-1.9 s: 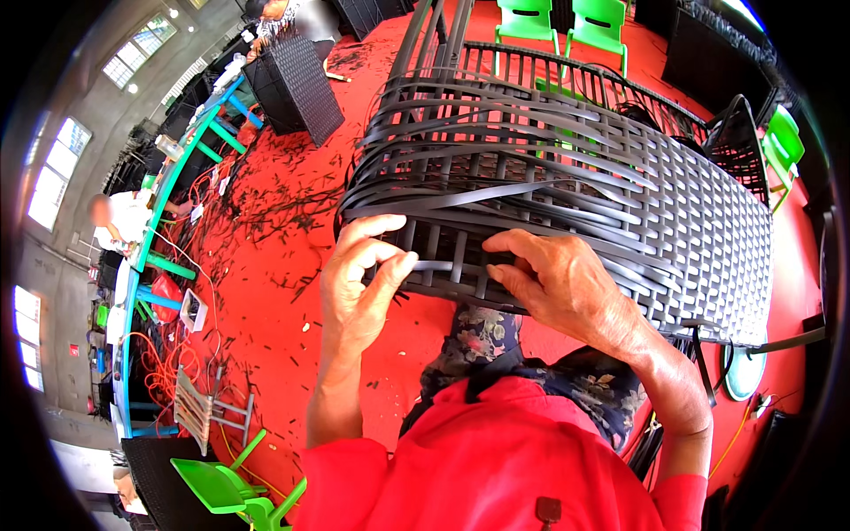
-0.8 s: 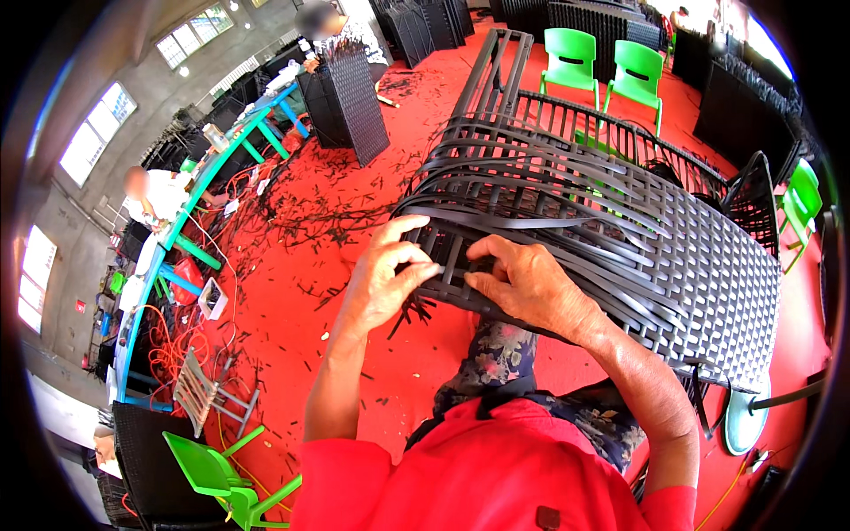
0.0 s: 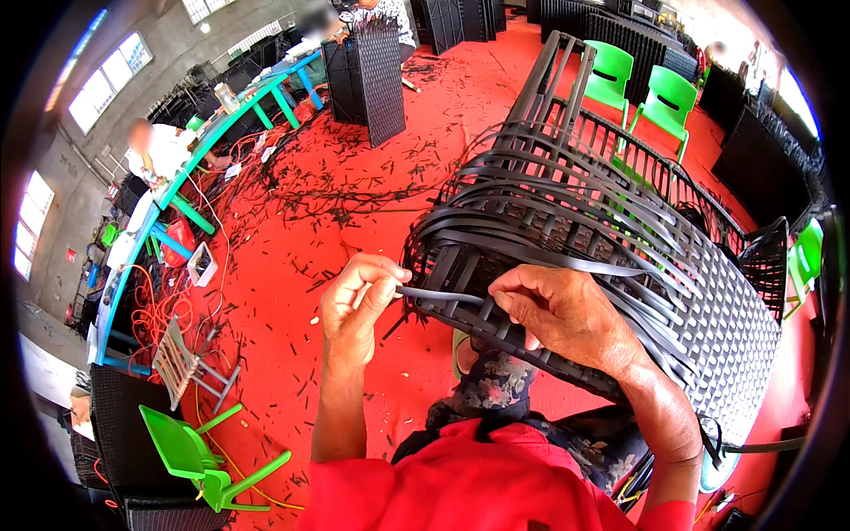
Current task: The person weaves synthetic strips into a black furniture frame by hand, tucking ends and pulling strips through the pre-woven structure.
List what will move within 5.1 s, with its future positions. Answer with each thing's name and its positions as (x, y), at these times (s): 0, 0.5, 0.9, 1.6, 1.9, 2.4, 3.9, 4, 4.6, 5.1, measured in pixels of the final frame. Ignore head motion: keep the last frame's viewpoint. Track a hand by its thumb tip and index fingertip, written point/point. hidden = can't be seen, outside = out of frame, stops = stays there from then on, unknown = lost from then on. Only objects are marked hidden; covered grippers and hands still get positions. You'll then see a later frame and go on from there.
black synthetic weaving strip: (445, 296) (448, 295) (451, 286) (458, 285) (463, 288) (470, 275) (460, 293) (460, 300) (424, 287) (408, 276)
left hand: (388, 281)/(394, 285) (393, 276)/(400, 282) (431, 285)/(428, 272) (437, 291)/(440, 263) (437, 297)/(440, 272) (436, 287)/(437, 260) (430, 285)/(434, 269) (436, 295)/(438, 273) (376, 271)/(385, 261) (429, 279)/(434, 292)
right hand: (503, 300)/(498, 293) (507, 273)/(494, 267) (498, 290)/(490, 281) (471, 305)/(472, 304) (481, 308)/(480, 308) (491, 293)/(484, 289) (486, 307)/(471, 282) (491, 311)/(473, 288) (517, 251)/(500, 286) (541, 213)/(477, 222)

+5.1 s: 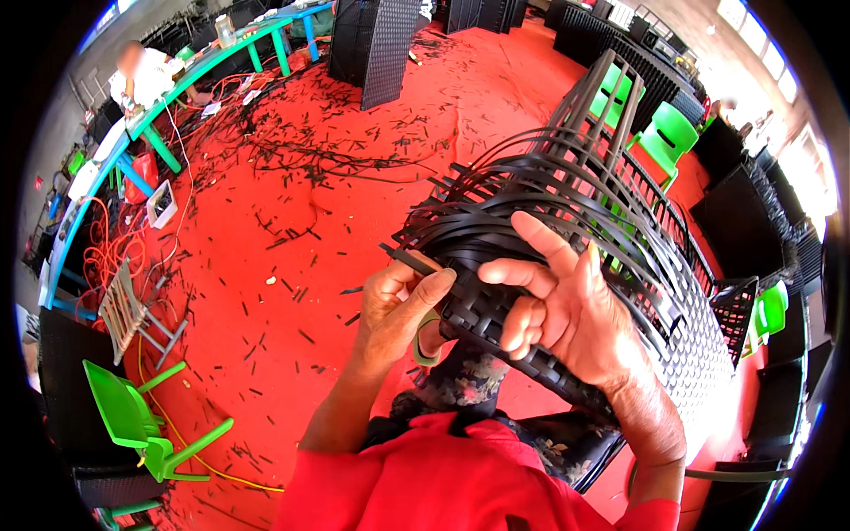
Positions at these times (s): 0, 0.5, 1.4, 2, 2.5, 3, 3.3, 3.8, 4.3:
black synthetic weaving strip: (420, 265) (429, 286) (444, 263) (418, 233) (466, 281) (462, 282) (471, 289) (463, 283) (441, 293)
left hand: (445, 273)/(446, 287) (409, 268)/(409, 278) (445, 297)/(462, 288) (459, 290)/(468, 290) (470, 286)/(475, 310) (456, 284)/(477, 300) (466, 301)/(489, 310) (458, 286)/(472, 299) (414, 280)/(421, 298)
right hand: (600, 239)/(513, 224) (456, 266)/(437, 251) (438, 280)/(436, 263) (423, 247)/(424, 222) (452, 268)/(445, 249) (467, 279)/(469, 274) (484, 286)/(480, 279) (461, 288)/(457, 263) (484, 308)/(467, 286)

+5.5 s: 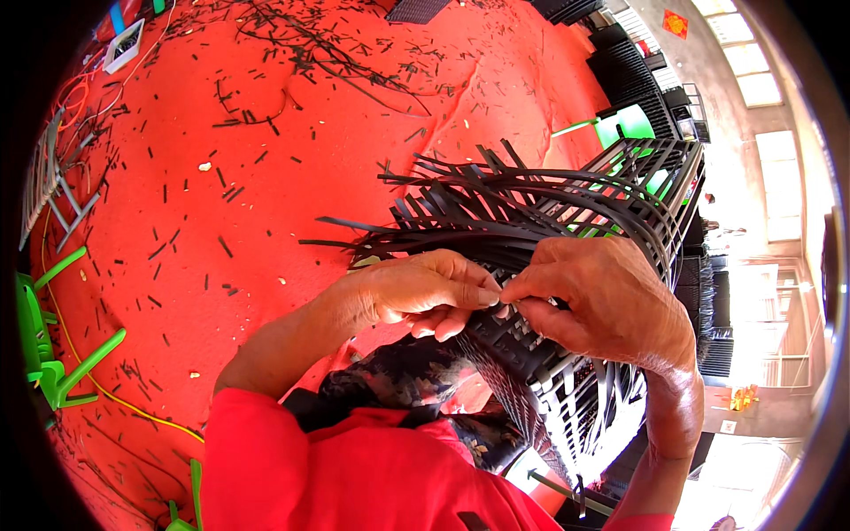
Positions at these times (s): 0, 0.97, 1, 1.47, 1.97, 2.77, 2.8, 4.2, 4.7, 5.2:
black synthetic weaving strip: (506, 312) (504, 306) (506, 305) (467, 289) (457, 279) (369, 237) (369, 236) (496, 364) stops
left hand: (492, 292)/(498, 316) (494, 296)/(487, 298) (494, 294)/(485, 296) (446, 263)/(433, 276) (420, 249)/(452, 263) (285, 166)/(288, 180) (276, 160)/(278, 174) (532, 433)/(566, 407) (516, 448)/(544, 435) (500, 425)/(536, 413)
right hand: (534, 304)/(527, 300) (524, 307)/(524, 300) (525, 309)/(524, 301) (538, 469)/(549, 436) (546, 438)/(568, 408) (532, 441)/(559, 417) (532, 440)/(558, 417) (530, 466)/(563, 459) (533, 464)/(559, 457) (525, 455)/(558, 443)

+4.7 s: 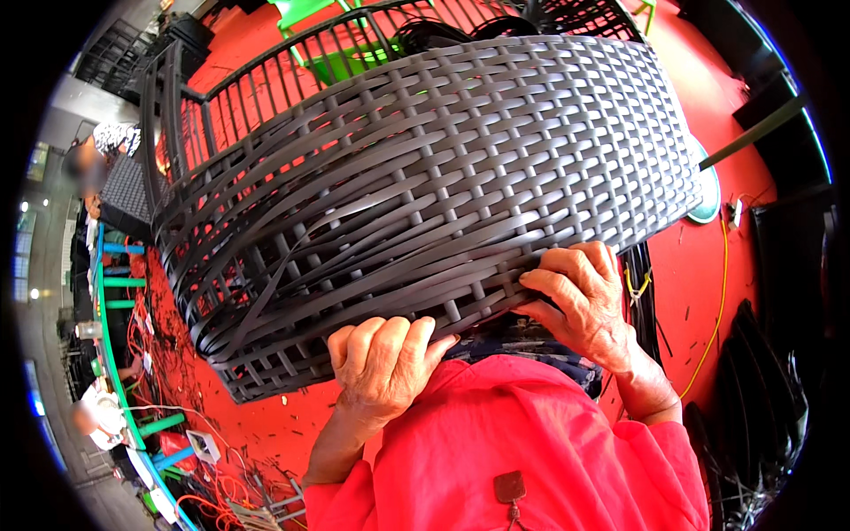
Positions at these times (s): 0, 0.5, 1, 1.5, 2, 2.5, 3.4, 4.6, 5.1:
black synthetic weaving strip: (299, 368) (299, 368) (299, 368) (299, 368) (299, 368) (299, 368) (330, 336) (322, 342) (319, 336)
left hand: (452, 344)/(425, 323) (387, 365)/(354, 349) (330, 380)/(285, 372) (296, 384)/(252, 380) (278, 392)/(241, 373) (295, 370)/(263, 353) (252, 350)/(275, 354) (279, 401)/(245, 403) (272, 396)/(239, 399)
right hand: (525, 310)/(529, 275) (479, 333)/(453, 306) (488, 324)/(460, 302) (496, 311)/(471, 292) (514, 297)/(495, 278) (533, 276)/(527, 250) (513, 309)/(513, 272) (501, 309)/(485, 285) unknown

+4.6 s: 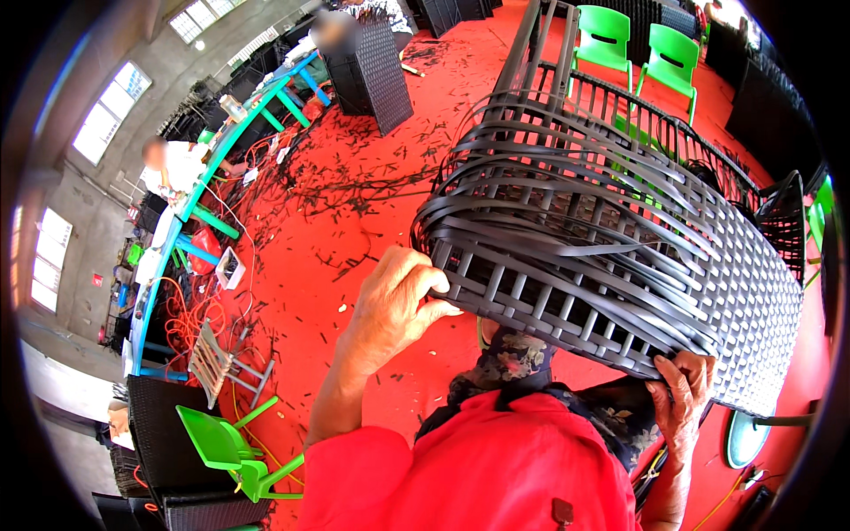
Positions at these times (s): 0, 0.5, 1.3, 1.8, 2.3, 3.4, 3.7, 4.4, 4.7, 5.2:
black synthetic weaving strip: (511, 304) (498, 297) (508, 297) (523, 314) (523, 314) (523, 314) (523, 314) (523, 314) (523, 314) (551, 316)
left hand: (453, 311)/(439, 286) (449, 303)/(421, 277) (449, 309)/(431, 266) (457, 306)/(446, 273) (460, 312)/(463, 279) (542, 326)/(537, 287) (613, 344)/(629, 330) (605, 356)/(626, 328) (583, 352)/(609, 330) (533, 326)/(511, 317)

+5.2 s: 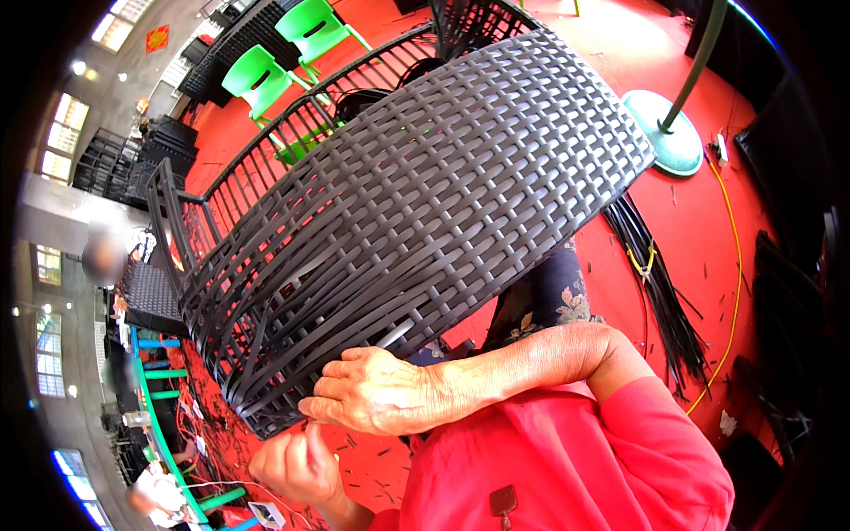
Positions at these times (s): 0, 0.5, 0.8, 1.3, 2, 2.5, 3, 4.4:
black synthetic weaving strip: (392, 337) (365, 333) (213, 439) (313, 469) (553, 313) (467, 308) (461, 306) (386, 322)
left hand: (309, 428)/(296, 435) (241, 458)/(248, 422) (179, 508)/(166, 486) (219, 488)/(219, 483) (413, 387)/(405, 374) (371, 353)/(356, 331) (378, 348)/(368, 344) (315, 374)/(313, 369)
right hand: (339, 422)/(308, 401) (339, 429)/(312, 413) (335, 420)/(318, 407) (333, 457)/(288, 421) (589, 215)/(545, 203) (483, 301)/(495, 295) (456, 298)/(460, 294) (345, 362)/(343, 345)

